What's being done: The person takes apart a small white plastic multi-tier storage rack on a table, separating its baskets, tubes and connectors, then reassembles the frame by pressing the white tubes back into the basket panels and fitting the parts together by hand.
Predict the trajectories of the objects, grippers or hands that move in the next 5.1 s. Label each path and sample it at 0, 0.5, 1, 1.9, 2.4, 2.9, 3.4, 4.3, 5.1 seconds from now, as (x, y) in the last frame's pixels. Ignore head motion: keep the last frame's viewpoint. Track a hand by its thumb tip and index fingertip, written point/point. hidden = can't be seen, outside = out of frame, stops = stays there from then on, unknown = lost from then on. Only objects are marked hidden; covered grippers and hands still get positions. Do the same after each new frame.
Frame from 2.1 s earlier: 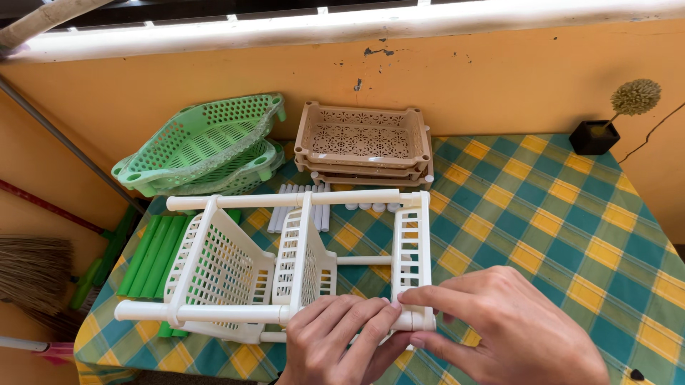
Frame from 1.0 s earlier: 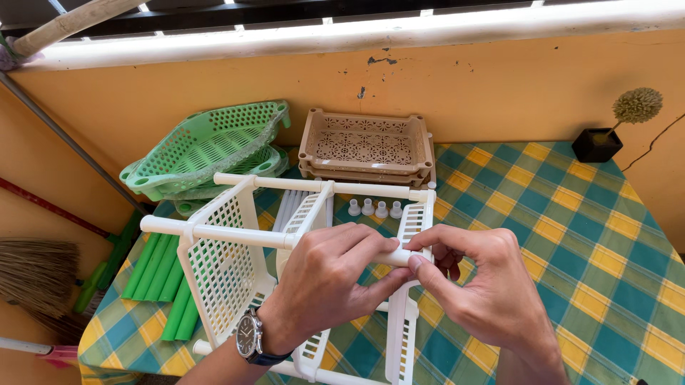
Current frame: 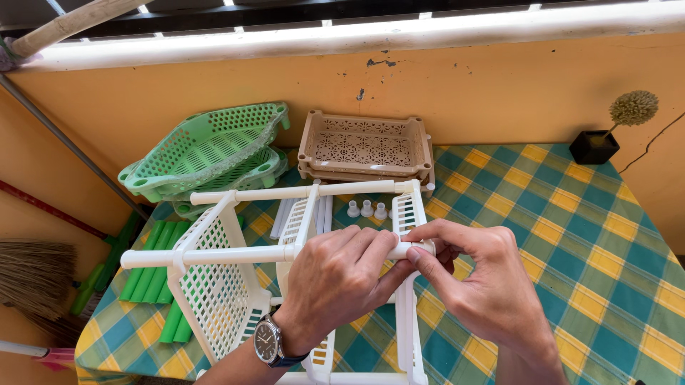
white plastic rack frame: (268, 273) (267, 273) (267, 272) (265, 269) (265, 272) (239, 284) (225, 293) (229, 266) (293, 252)
white plastic basket: (409, 283) (409, 283) (409, 281) (406, 284) (407, 290) (344, 311) (387, 292) (400, 281) (601, 265)
white plastic tube: (359, 252) (358, 252) (358, 251) (357, 252) (358, 254) (342, 261) (345, 271) (345, 279) (366, 311)
left hand: (413, 261)/(387, 252) (417, 262)/(383, 255) (416, 261)/(384, 252) (424, 260)/(377, 255) (416, 270)/(378, 254) (400, 276)/(369, 260) (399, 283)/(372, 267) (299, 290)/(276, 254) (313, 300)/(323, 283)
right hand: (412, 252)/(410, 240) (415, 253)/(411, 238) (415, 252)/(410, 235) (421, 253)/(413, 237) (417, 256)/(411, 242) (415, 315)/(422, 190) (401, 350)/(407, 334) (419, 342)/(426, 336) (575, 301)/(582, 298)

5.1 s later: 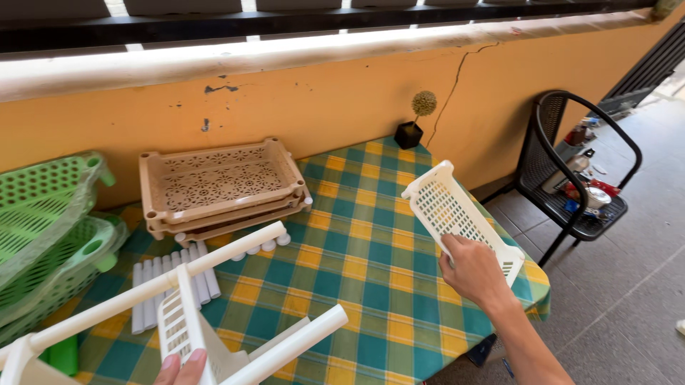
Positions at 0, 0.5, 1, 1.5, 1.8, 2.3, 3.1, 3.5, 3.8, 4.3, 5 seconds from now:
white plastic rack frame: (177, 332) (175, 328) (159, 349) outside outside outside outside outside stops
white plastic basket: (460, 222) (470, 241) (472, 244) (430, 275) stops
white plastic tube: (289, 349) (294, 349) (294, 345) (293, 334) (293, 347) (306, 346) (344, 342) (343, 356) (345, 355) (343, 357) (350, 352)
right hand: (444, 253)/(447, 249) (446, 269)/(445, 260) (442, 267)/(448, 261) (405, 257)/(395, 250) (352, 305)/(343, 281) (304, 347)/(309, 347) (352, 356)/(351, 343) (341, 367)/(359, 377) (346, 372)/(350, 370) (342, 354)/(343, 337) (369, 351)/(368, 351)

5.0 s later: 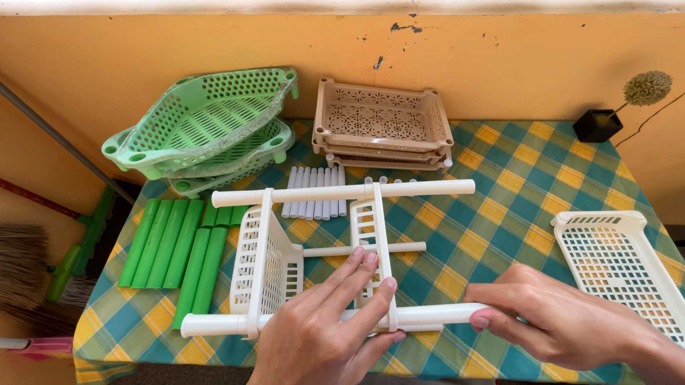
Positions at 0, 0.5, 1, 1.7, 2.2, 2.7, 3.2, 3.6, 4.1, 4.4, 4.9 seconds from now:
right hand: (476, 322)/(472, 322) (471, 327)/(471, 311) (471, 327)/(470, 304) (477, 326)/(479, 305) (476, 321)/(481, 294) (489, 325)/(490, 317) (478, 319)/(485, 293) (485, 324)/(481, 310) (464, 333)/(460, 314) (467, 320)/(464, 298) (464, 332)/(455, 317)

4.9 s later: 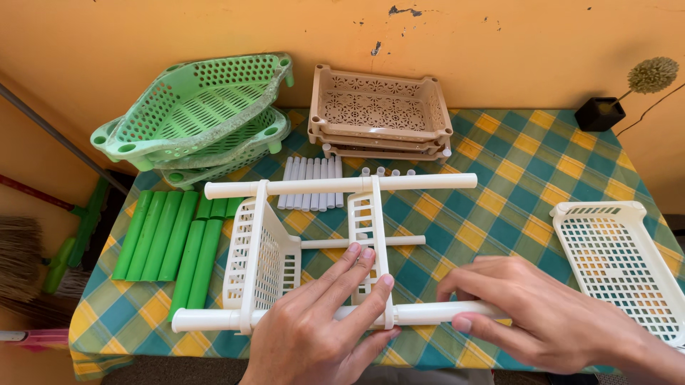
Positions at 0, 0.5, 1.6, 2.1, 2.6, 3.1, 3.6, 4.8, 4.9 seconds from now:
white plastic tube: (453, 312) (453, 316) (453, 314) (452, 314) (454, 314) (457, 316) (489, 287) (535, 248) (534, 248)
left hand: (385, 338)/(386, 283) (384, 339)/(384, 285) (385, 335)/(385, 283) (385, 337)/(385, 285) (387, 338)/(387, 284) (387, 339)/(387, 285) (385, 334)/(383, 285) (379, 333)/(372, 285) (380, 334)/(374, 285)
right hand: (460, 326)/(451, 310) (448, 324)/(451, 301) (452, 326)/(458, 307) (458, 313)/(457, 286) (461, 328)/(462, 309) (467, 317)/(471, 327) (509, 289)/(490, 291) (533, 261)/(540, 258) (533, 262)/(540, 259)

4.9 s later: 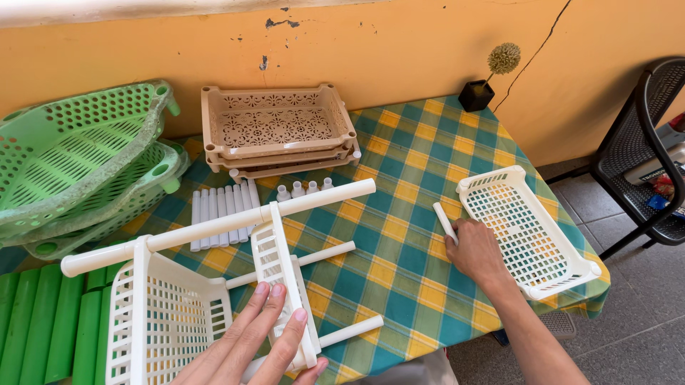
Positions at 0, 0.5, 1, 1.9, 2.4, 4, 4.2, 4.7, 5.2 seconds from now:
white plastic rack frame: (219, 294) (217, 302) (217, 309) (224, 340) (238, 313) (241, 303) (237, 310) (253, 328) (275, 313)
left hand: (315, 359)/(297, 311) (315, 359)/(300, 309) (318, 357)/(302, 304) (307, 371)/(286, 287) (263, 216)/(254, 208) (274, 220)/(264, 202) (277, 219)/(261, 208) (299, 275)/(285, 254) (309, 268)/(303, 248)
right hand: (448, 238)/(453, 233) (447, 236)/(454, 233) (441, 237)/(457, 221) (391, 236)/(395, 202) (341, 178)/(336, 172) (329, 208)/(347, 197) (328, 209)/(343, 197) (357, 261)/(353, 231) outside

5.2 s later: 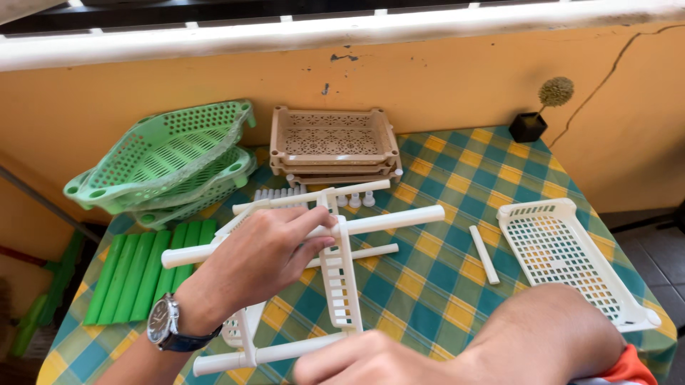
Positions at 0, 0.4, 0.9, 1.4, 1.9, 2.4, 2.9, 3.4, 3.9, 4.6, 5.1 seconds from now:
white plastic rack frame: (300, 273) (286, 280) (286, 278) stops
left hand: (330, 243)/(328, 227) (329, 265)/(328, 246) (344, 335)/(345, 312) (352, 359)/(348, 339) (350, 355)/(344, 348) (351, 361)/(343, 351) (345, 362)/(337, 352) (346, 363)/(339, 353) (347, 365)/(338, 357) stops
right hand: outside outside/(414, 372) (416, 303)/(416, 301) (397, 338)/(396, 337) (400, 352)/(404, 339) (408, 344)/(414, 340) (406, 356)/(419, 345) (409, 348)/(408, 344) (410, 364)/(417, 350) (374, 362)/(382, 370) (383, 373)/(389, 351)

